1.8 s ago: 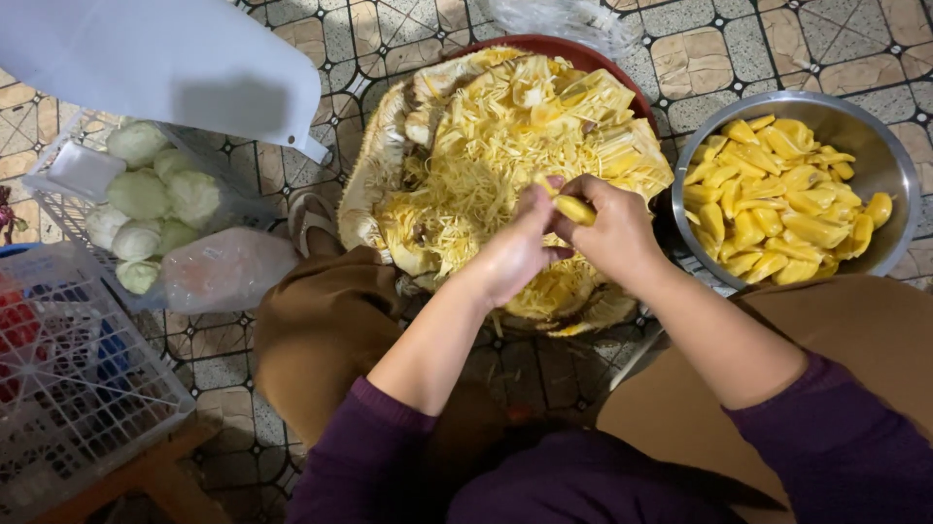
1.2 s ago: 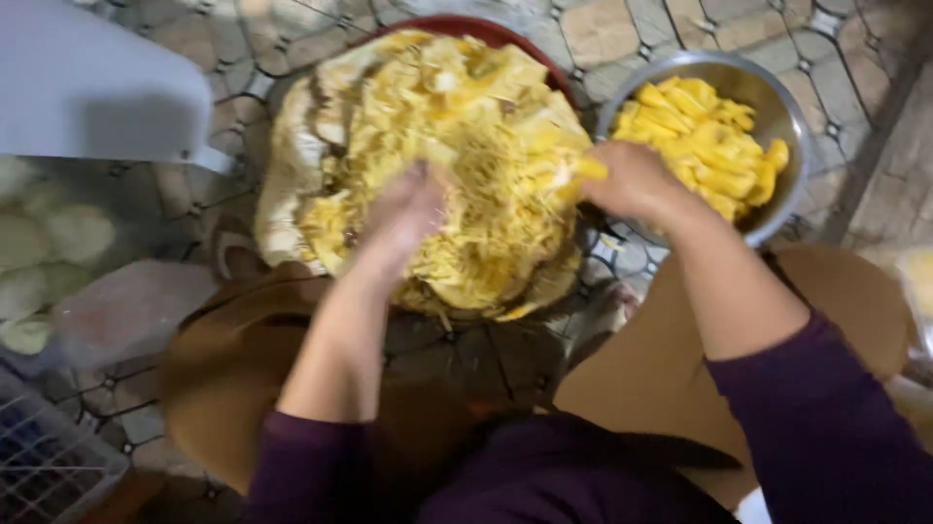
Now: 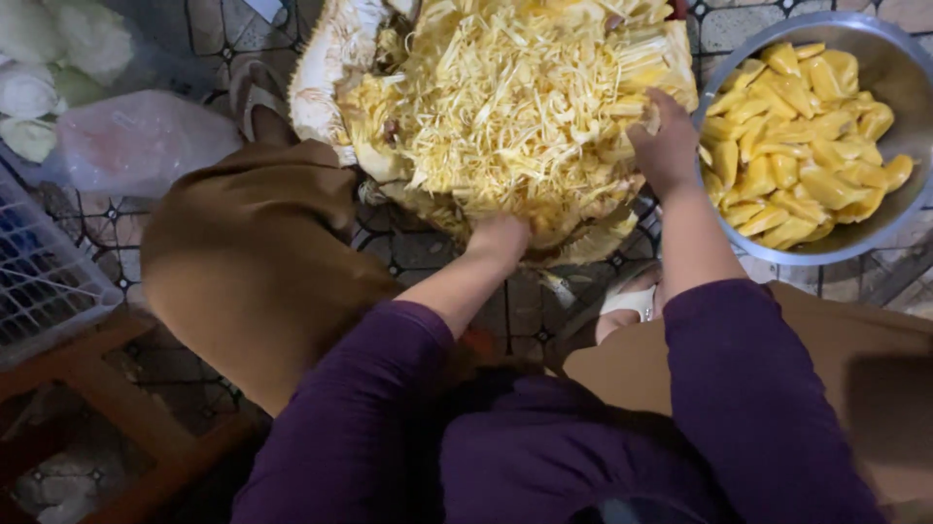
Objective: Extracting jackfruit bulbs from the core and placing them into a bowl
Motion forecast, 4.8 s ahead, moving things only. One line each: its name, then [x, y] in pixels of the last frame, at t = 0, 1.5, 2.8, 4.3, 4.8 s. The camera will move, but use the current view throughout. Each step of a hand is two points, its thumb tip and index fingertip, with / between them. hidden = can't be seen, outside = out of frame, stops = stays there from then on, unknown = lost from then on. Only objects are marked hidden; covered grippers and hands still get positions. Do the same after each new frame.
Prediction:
opened fibrous jackfruit section: [525, 102] [575, 75] [629, 74] [651, 57] [676, 43]
left hand: [518, 235]/[515, 239] [618, 119]/[609, 132] [657, 104]/[676, 35] [659, 97]/[656, 33] [658, 75]/[667, 30]
right hand: [631, 123]/[649, 87] [634, 128]/[648, 105] [681, 106]/[686, 61] [620, 103]/[659, 28] [708, 95]/[703, 23]

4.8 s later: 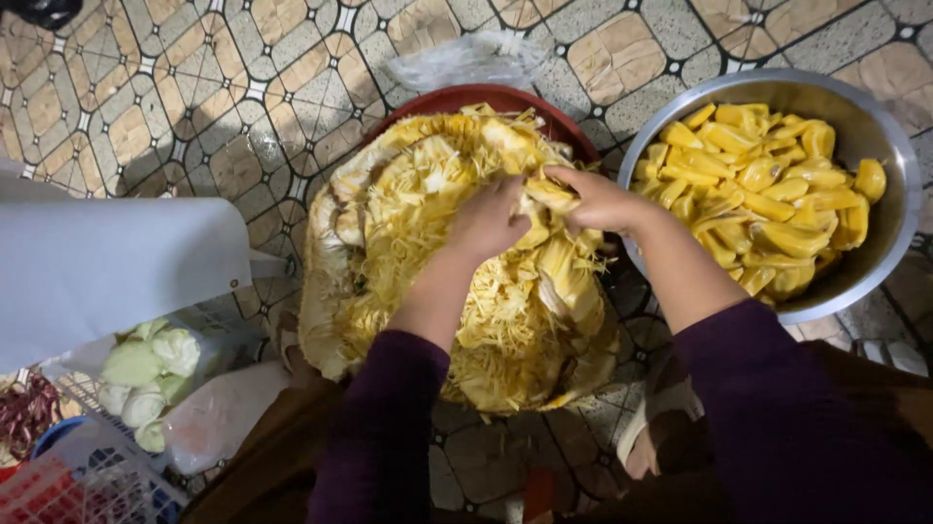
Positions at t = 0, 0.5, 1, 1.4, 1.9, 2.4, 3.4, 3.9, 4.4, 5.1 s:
left hand: [530, 222]/[523, 182] [518, 222]/[515, 185] [486, 228]/[485, 192] [531, 223]/[522, 187] [533, 178]/[526, 176] [521, 225]/[502, 191] [510, 237]/[489, 217] [514, 235]/[493, 215] [534, 235]/[509, 206] [520, 205]/[511, 200]
right hand: [569, 231]/[545, 169] [569, 223]/[544, 172] [620, 208]/[606, 186] [571, 238]/[551, 171] [557, 223]/[554, 192] [572, 228]/[548, 187] [515, 242]/[533, 196] [549, 177]/[553, 175] [549, 214]/[544, 196] [547, 204]/[564, 193]

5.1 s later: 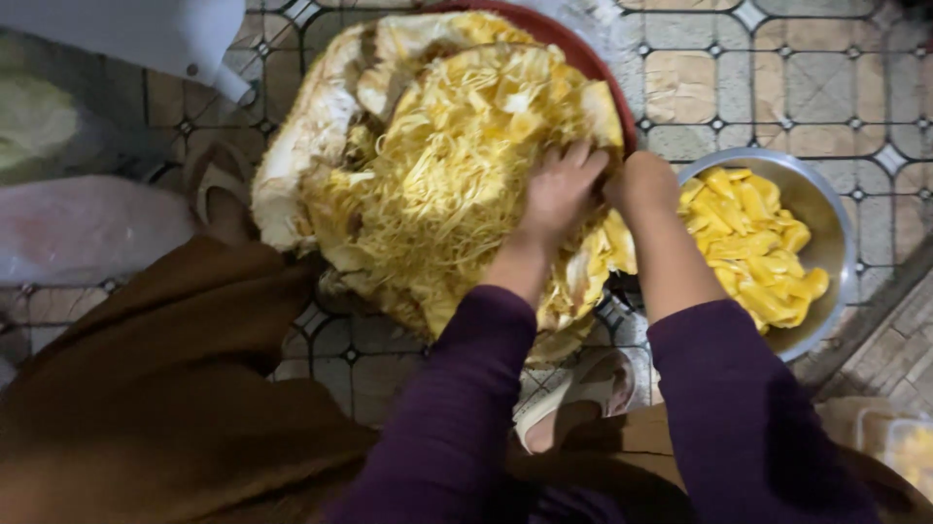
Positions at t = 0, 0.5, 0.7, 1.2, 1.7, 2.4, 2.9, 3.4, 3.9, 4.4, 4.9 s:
yellow jackfruit bulb: hidden hidden [629, 183] [657, 190] [625, 236] [660, 205] [523, 228] [507, 226] [502, 266] [500, 268] [495, 244]
opened fibrous jackfruit section: [491, 178] [489, 182] [491, 179] [487, 177] [502, 196] stops
left hand: [600, 169]/[602, 159] [597, 163]/[602, 152] [596, 177]/[602, 140] [594, 172]/[598, 154] [613, 236]/[631, 204] [626, 194]/[656, 199] [552, 259]/[544, 211] [520, 253]/[512, 196] [536, 279]/[520, 212] [509, 236]/[516, 230] [508, 217]/[502, 216]
right hand: [617, 182]/[631, 180] [613, 185]/[626, 178] [620, 188]/[626, 177] [638, 200]/[643, 180] [630, 210]/[639, 205] [705, 199]/[696, 167] [549, 230]/[551, 201] [583, 202]/[565, 179] [543, 209]/[535, 213] [595, 194]/[615, 183] [513, 255]/[514, 235]

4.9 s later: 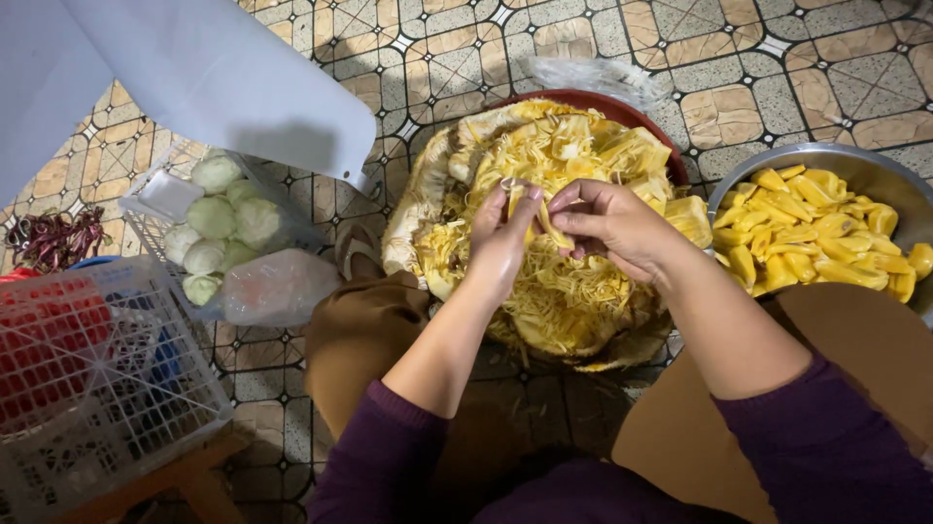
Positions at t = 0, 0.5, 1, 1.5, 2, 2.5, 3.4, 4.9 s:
yellow jackfruit bulb: [536, 214] [529, 213] [540, 213] [536, 213] [513, 212] [492, 211] [566, 230] [562, 228]
left hand: [538, 188]/[536, 192] [558, 219]/[548, 232] [562, 220]/[561, 227] [537, 209]/[542, 227] [553, 216]/[544, 228] [500, 178]/[500, 177] [557, 186]/[581, 187] [584, 244]/[556, 199]
right hand: [552, 222]/[552, 211] [572, 225]/[563, 209] [591, 200]/[583, 199] [582, 232]/[576, 231] [577, 224]/[569, 225] [649, 159]/[650, 171] [574, 219]/[576, 177] [619, 175]/[617, 184]

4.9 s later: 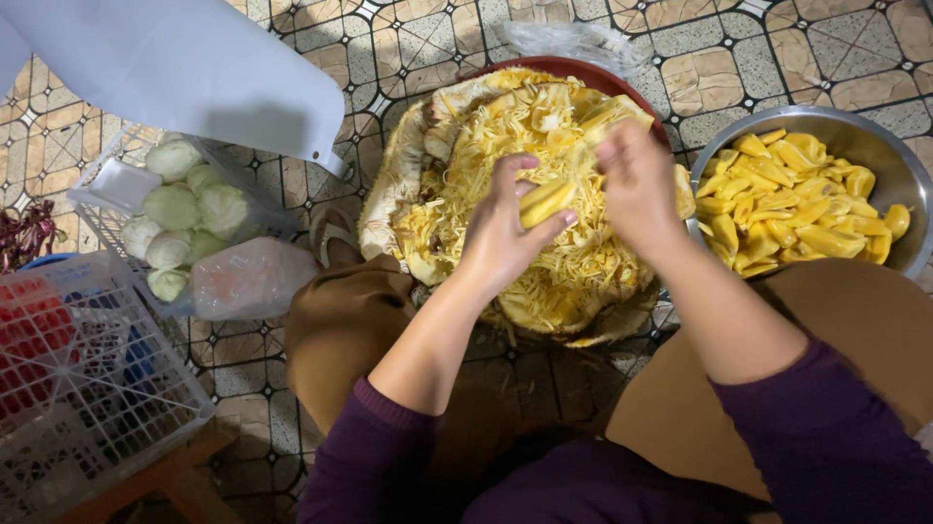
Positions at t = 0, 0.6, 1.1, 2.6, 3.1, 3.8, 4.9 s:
left hand: [568, 218]/[536, 170] [561, 193]/[556, 169] [514, 171]/[541, 173] [540, 181]/[568, 193] [509, 175]/[537, 187] [516, 174]/[546, 188] [541, 179]/[554, 196]
right hand: [601, 142]/[599, 153] [559, 170]/[560, 176] [569, 194]/[569, 167] [600, 164]/[584, 165] [542, 197]/[548, 199] [568, 183]/[555, 187] [561, 182]/[557, 181]

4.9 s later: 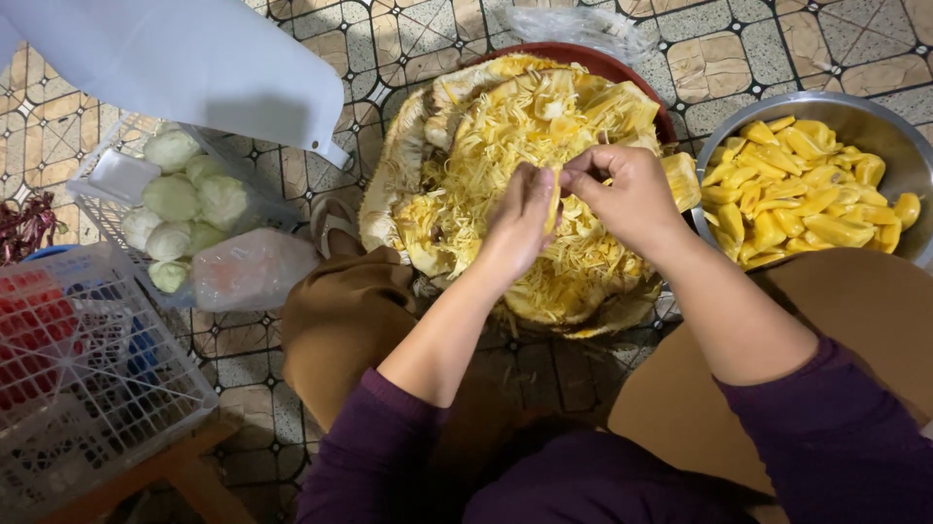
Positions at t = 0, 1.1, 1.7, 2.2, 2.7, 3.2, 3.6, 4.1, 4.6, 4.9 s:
yellow jackfruit bulb: [553, 201] [519, 193] [533, 223] [597, 235] hidden hidden hidden hidden hidden hidden
opened fibrous jackfruit section: [551, 189] [551, 189] [551, 189] [551, 189] [559, 170] [569, 170] [568, 170] [548, 170] [541, 177] [545, 182]
left hand: [544, 169]/[558, 187] [516, 152]/[544, 167] [537, 179]/[548, 195] [604, 185]/[603, 201] [677, 146]/[673, 129] [636, 169]/[645, 136] [622, 172]/[628, 140] [624, 175]/[629, 142] [647, 231]/[658, 171] [656, 216]/[647, 196]
right hand: [564, 172]/[560, 171] [693, 92]/[688, 83] [547, 194]/[555, 189] [566, 230]/[566, 230] [624, 214]/[624, 219] [702, 157]/[703, 139] [637, 200]/[653, 178] [631, 199]/[655, 179] [668, 182]/[667, 164] [661, 174]/[666, 166]

